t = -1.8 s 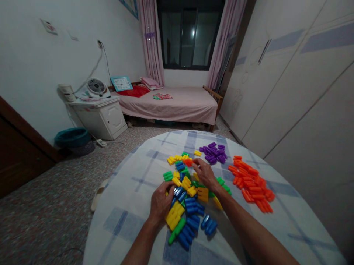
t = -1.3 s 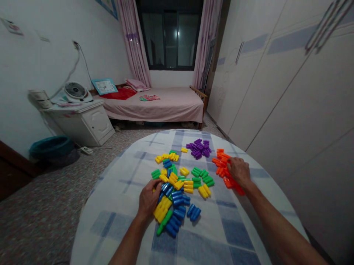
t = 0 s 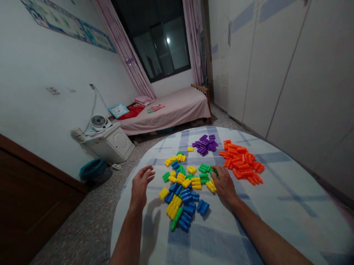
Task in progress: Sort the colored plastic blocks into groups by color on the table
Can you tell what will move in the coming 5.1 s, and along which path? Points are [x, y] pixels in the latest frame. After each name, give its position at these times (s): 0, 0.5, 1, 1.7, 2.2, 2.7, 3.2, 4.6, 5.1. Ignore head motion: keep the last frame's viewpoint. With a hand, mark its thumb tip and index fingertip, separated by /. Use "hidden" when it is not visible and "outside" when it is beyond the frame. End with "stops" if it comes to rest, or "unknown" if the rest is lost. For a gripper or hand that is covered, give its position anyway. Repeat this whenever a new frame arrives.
pair of small yellow blocks: [170, 161] [173, 159] [165, 160] [153, 161] stops
yellow block: [181, 158] [181, 158] [181, 158] [181, 158] [181, 158] [181, 158] [181, 158] [182, 158] [158, 155]
small yellow block: [190, 149] [190, 149] [190, 149] [190, 149] [190, 149] [191, 149] [189, 154] [188, 158] [188, 158]
left hand: [152, 168]/[153, 166] [171, 167]/[176, 156] [165, 162]/[167, 160] [165, 153]/[163, 149] [183, 149]/[184, 154] [192, 150]/[191, 147] [191, 154]/[190, 153] [183, 161]/[184, 157] [159, 156]/[161, 154]

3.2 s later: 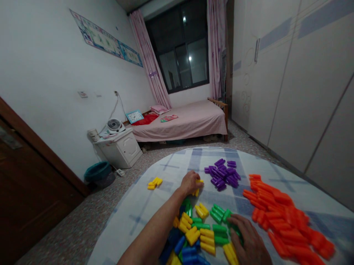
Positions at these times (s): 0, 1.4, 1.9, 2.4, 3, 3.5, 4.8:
yellow block: [196, 192] [190, 190] [161, 176] [165, 177] [163, 178] [163, 178] hidden
small yellow block: [200, 183] [198, 188] [198, 188] [198, 188] [201, 190] hidden hidden
yellow block: [202, 211] [202, 211] [202, 211] [202, 211] [202, 211] [203, 208] [163, 180]
left hand: [202, 184]/[200, 181] [190, 193]/[192, 188] [162, 176]/[165, 174] [166, 177]/[166, 171] [200, 190]/[202, 190] [205, 210]/[209, 200] [161, 172]/[164, 174]

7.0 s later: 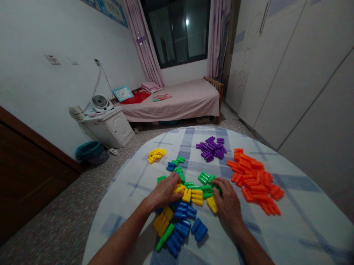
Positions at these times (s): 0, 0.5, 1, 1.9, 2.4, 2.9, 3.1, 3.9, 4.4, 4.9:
bunch of yellow blocks: [179, 190] [148, 159] [149, 159] [151, 159] [151, 159] [151, 159] [151, 159] hidden hidden hidden
pair of yellow blocks: [194, 197] [194, 197] [194, 197] [195, 197] [197, 199] [203, 200] [197, 194] [147, 159] [146, 164] [146, 164]
left hand: [181, 193]/[181, 186] [152, 161]/[151, 155] unknown

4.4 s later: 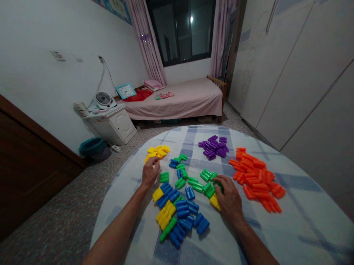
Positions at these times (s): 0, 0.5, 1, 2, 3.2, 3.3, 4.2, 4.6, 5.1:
green block: [164, 177] [166, 176] hidden hidden [184, 152] [183, 153] stops
small green blocks: [181, 158] [181, 158] [181, 158] [183, 159] [183, 144] [183, 144] stops
pair of small blue blocks: [174, 164] [174, 164] [174, 164] [178, 174] [177, 175] [177, 175] [179, 176] [178, 176] [174, 172]
left hand: [158, 163]/[159, 159] [171, 174]/[167, 175] [167, 166]/[170, 159] [186, 169]/[180, 160] [185, 148]/[181, 140] [184, 148]/[180, 139] [177, 180]/[182, 172] [179, 183]/[184, 171] [174, 176]/[177, 168]

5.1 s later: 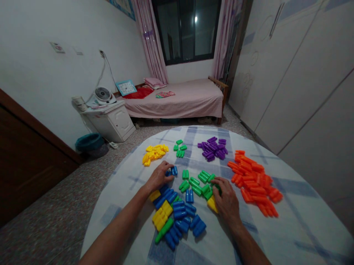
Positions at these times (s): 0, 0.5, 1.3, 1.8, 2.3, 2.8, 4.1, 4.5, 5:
pair of small blue blocks: [172, 172] [144, 180] [132, 190] stops
bunch of blue blocks: [168, 194] [168, 194] [176, 188] [159, 177] [148, 174] [145, 173] stops
wide yellow block: [155, 195] [155, 195] [155, 195] [155, 195] [155, 195] [155, 195] [166, 206] [166, 203] [159, 166]
bunch of wide yellow blocks: [163, 215] [163, 215] [163, 215] [163, 215] [163, 215] [163, 215] [168, 212] [168, 208] [160, 170]
left hand: [172, 176]/[175, 168] [148, 184]/[149, 173] [181, 196]/[177, 181] [162, 179]/[159, 173] [148, 176]/[148, 172] [145, 185]/[150, 177] [166, 220]/[173, 202] [168, 215]/[173, 199] [161, 174]/[163, 164]

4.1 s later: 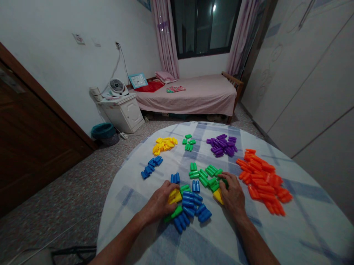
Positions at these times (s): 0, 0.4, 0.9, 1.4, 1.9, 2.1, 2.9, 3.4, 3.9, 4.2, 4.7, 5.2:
wide yellow block: [173, 193] [173, 191] [168, 157] [173, 148] hidden hidden hidden hidden hidden hidden hidden hidden
bunch of wide yellow blocks: [175, 197] [176, 195] [170, 160] [173, 150] [169, 151] stops
blue block: [175, 179] [175, 179] [175, 179] [175, 179] [177, 180] [178, 177] [178, 171] [166, 171] [154, 172] [154, 172] hidden hidden
blue block: [196, 186] [196, 186] [196, 186] [196, 186] [196, 186] [196, 186] [180, 171] [170, 170] [159, 168] [159, 168] hidden hidden
handful of blue blocks: [192, 200] [192, 200] [192, 200] [192, 200] [192, 200] [192, 200] [192, 200] [192, 200] [196, 203] [200, 197] [161, 164] [146, 163]
left hand: [174, 204]/[181, 189] [175, 201]/[180, 188] [171, 164]/[172, 155] [175, 153]/[176, 145] [177, 185]/[183, 174] [182, 179]/[185, 174] [182, 175]/[183, 167] [171, 182]/[172, 172] [193, 216]/[204, 198] [196, 203]/[203, 196] [164, 168]/[166, 161] [150, 161]/[149, 157]

